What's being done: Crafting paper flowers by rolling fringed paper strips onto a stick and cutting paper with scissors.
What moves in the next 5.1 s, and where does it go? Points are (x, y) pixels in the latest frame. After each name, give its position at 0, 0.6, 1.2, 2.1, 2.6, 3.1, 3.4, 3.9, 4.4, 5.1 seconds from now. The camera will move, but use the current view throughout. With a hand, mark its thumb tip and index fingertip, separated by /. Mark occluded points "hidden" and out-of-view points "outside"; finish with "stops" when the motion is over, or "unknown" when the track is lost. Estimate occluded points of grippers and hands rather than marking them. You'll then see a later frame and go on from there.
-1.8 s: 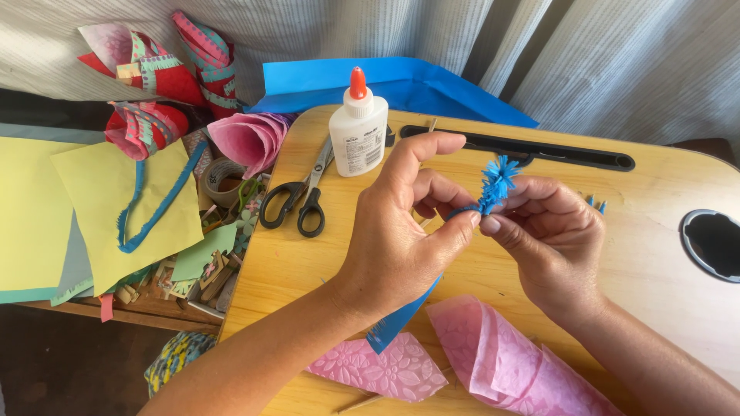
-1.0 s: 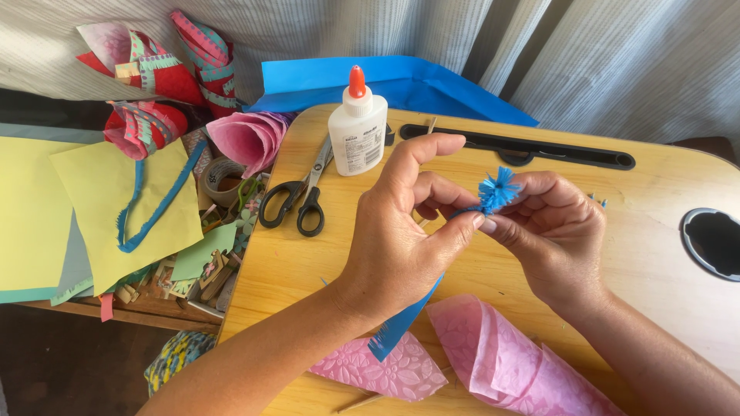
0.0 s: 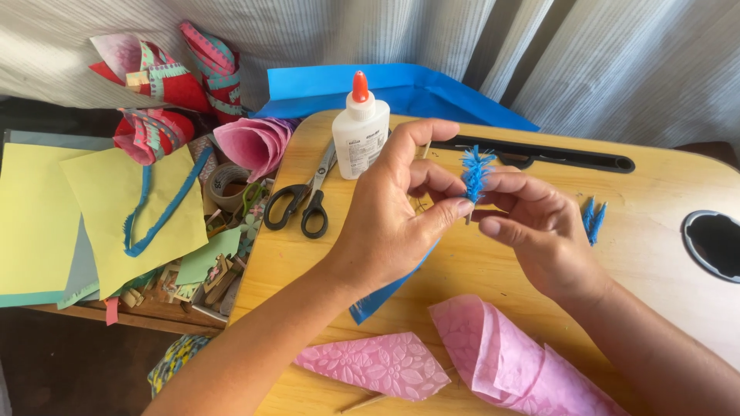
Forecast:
blue fringed paper strip rolled on a stick: (473, 183) (468, 185) (473, 193) (487, 154) (490, 181) (510, 216) (511, 214) (507, 212) (506, 214) (500, 213)
left hand: (468, 204)/(456, 136) (468, 209)/(456, 139) (453, 213)/(462, 139) (430, 157)/(441, 147) (481, 215)/(478, 219) (483, 241)/(481, 256) (490, 245)/(501, 252) (490, 238)/(485, 256) (488, 242)/(492, 255) (479, 236)/(475, 244)
right hand: (486, 227)/(485, 183) (473, 217)/(477, 205) (473, 213)/(477, 195) (483, 169)/(481, 166) (484, 198)/(482, 196) (503, 239)/(502, 230) (502, 238)/(513, 224) (510, 237)/(510, 224) (510, 237)/(514, 222) (503, 230)/(503, 217)

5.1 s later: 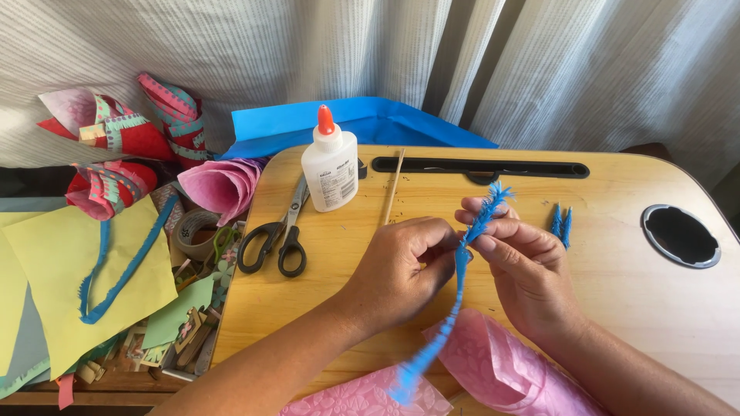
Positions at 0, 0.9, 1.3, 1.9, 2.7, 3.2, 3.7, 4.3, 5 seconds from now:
blue fringed paper strip rolled on a stick: (476, 228) (484, 233) (484, 233) (481, 231) (487, 228) (494, 219) (486, 221) (490, 193) (470, 183)
white glue bottle with orange cap: (331, 168) (331, 168) (331, 168) (331, 168) (331, 168) (310, 148) (312, 139) (317, 158) (317, 158)
left hand: (460, 252)/(457, 261) (462, 263)/(451, 259) (468, 256)/(472, 259) (445, 216)/(452, 253) (406, 192)/(389, 162) (448, 241)/(317, 147) (377, 177)/(356, 150) (442, 207)/(456, 214) (442, 198)/(447, 213)
right hand: (482, 244)/(480, 232) (482, 248)/(483, 242) (498, 240)/(475, 231) (483, 239)/(475, 240) (508, 233)/(518, 240) (512, 226)/(508, 229) (510, 225)/(503, 230) (495, 197)/(490, 197) (454, 224)/(457, 203)

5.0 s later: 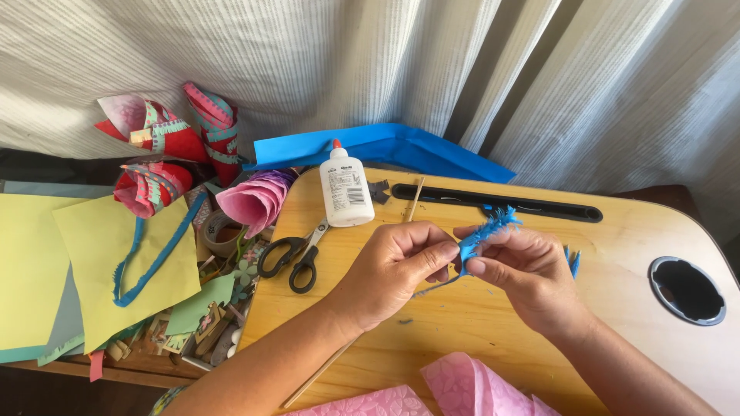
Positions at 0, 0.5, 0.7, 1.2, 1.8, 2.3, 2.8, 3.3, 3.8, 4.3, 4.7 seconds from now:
left hand: (457, 247)/(460, 260) (455, 242)/(455, 247) (450, 247)/(453, 246) (456, 249)/(452, 245) (455, 248)/(444, 244) (457, 250)/(456, 241) (452, 245)/(459, 242) (456, 253)/(460, 242) (455, 254)/(459, 243) (459, 254)/(462, 250) (454, 250)/(455, 247)
right hand: (465, 268)/(470, 250) (469, 266)/(470, 241) (476, 265)/(474, 238) (484, 259)/(476, 241) (477, 259)/(483, 243) (473, 258)/(475, 249) (472, 252)/(476, 244) (476, 255)/(484, 244) stops

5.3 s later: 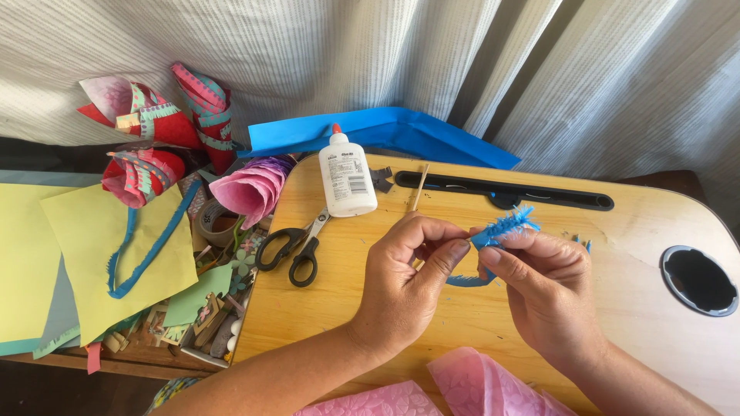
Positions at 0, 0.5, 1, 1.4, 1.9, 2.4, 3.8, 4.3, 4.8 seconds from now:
left hand: (466, 244)/(464, 240) (468, 244)/(462, 242) (466, 245)/(459, 243) (470, 247)/(465, 246) (473, 252)/(469, 256) (475, 254)/(477, 259) (470, 255)/(479, 259) (478, 264)/(490, 275) (479, 266)/(466, 236)

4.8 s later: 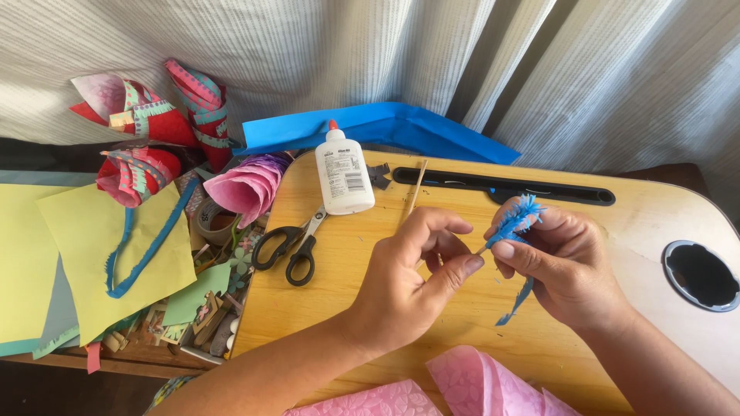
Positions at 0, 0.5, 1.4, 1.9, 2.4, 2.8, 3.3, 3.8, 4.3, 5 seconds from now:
left hand: (478, 262)/(465, 232) (474, 259)/(487, 243) (477, 260)/(481, 239) (475, 261)/(485, 245) (474, 259)/(485, 241) (473, 256)/(481, 255) (478, 264)/(484, 263) (484, 270)/(480, 276) (484, 272)/(484, 275) (481, 262)/(470, 270)

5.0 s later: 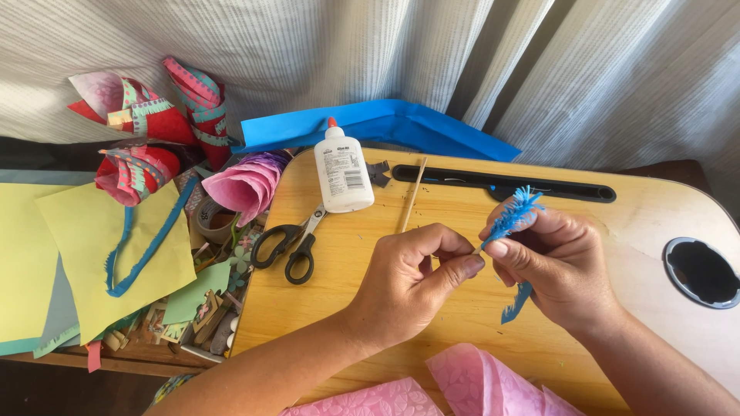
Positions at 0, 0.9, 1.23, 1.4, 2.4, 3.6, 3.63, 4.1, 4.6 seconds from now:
left hand: (481, 260)/(470, 268) (483, 270)/(478, 275) (480, 267)/(478, 270) (480, 264)/(477, 270) (484, 269)/(489, 288) (478, 263)/(474, 266) (478, 263)/(474, 266) (478, 261)/(484, 268) (475, 258)/(482, 267)
right hand: (494, 247)/(493, 231) (497, 258)/(500, 250) (500, 253)/(505, 239) (498, 251)/(498, 238) (503, 259)/(502, 262) (496, 261)/(503, 238) (496, 261)/(503, 238) (495, 263)/(490, 237) (495, 260)/(488, 243)

